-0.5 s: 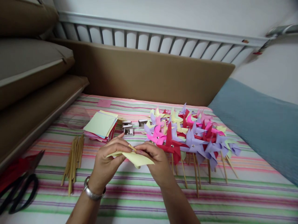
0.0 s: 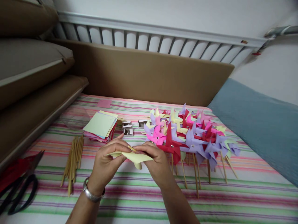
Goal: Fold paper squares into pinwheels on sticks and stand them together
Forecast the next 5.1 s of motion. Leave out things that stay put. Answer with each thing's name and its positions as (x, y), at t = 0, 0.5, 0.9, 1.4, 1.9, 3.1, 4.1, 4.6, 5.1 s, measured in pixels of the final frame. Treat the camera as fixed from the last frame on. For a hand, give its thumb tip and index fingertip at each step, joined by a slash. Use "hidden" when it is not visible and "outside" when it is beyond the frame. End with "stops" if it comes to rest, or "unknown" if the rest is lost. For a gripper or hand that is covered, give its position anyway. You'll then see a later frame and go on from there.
left hand: (131, 154)/(131, 153) (130, 153)/(129, 154) (133, 154)/(132, 155) (132, 153)/(131, 154) (132, 154)/(131, 155) (130, 152)/(131, 154) (129, 151)/(129, 153) (129, 150)/(125, 151) (129, 151)/(125, 152)

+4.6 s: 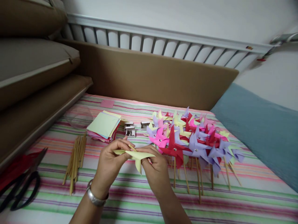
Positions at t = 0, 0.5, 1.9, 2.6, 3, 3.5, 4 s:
yellow paper pinwheel: (137, 156) (137, 156) (134, 150) (128, 145) (129, 146) (120, 140) (121, 142)
thin wooden stick: hidden hidden hidden hidden hidden (132, 160) (135, 165)
left hand: (134, 151)/(130, 152) (133, 152)/(129, 153) (134, 151)/(127, 140) (127, 146)/(122, 138) (128, 147)/(124, 140) (120, 141)/(117, 135) (111, 142)/(111, 138)
right hand: (141, 153)/(134, 150) (141, 153)/(133, 151) (139, 153)/(133, 153) (134, 155)/(131, 156) (136, 154)/(132, 155) (132, 159)/(130, 161) (132, 166)/(133, 167)

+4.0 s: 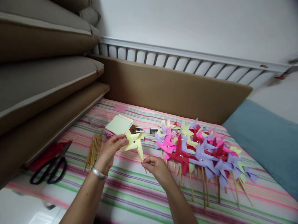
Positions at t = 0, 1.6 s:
yellow paper pinwheel: (134, 142) outside
left hand: (127, 140)/(126, 137) outside

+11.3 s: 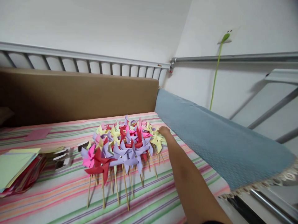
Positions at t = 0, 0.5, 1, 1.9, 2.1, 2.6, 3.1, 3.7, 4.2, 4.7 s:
yellow paper pinwheel: hidden (167, 117) (57, 201) (23, 186) (30, 185) (29, 193) (36, 191) (28, 200) (23, 204) outside

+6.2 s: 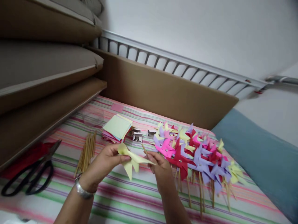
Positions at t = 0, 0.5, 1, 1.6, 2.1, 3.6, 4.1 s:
yellow paper pinwheel: (132, 159) (155, 161) (150, 160) (149, 160) (149, 159) (152, 162) (150, 163)
thin wooden stick: (146, 152) (153, 151) (146, 151) (145, 151) (144, 152) hidden (146, 154)
left hand: (131, 156)/(131, 153) (149, 155)/(151, 155) (143, 154)/(145, 154) (143, 153)/(144, 153) (143, 154)/(143, 154) unknown
right hand: (146, 154)/(144, 152) (154, 154)/(152, 153) (148, 159)/(147, 154) (148, 159)/(146, 154) (147, 159)/(146, 153) (151, 158)/(149, 153) (150, 157)/(147, 154)

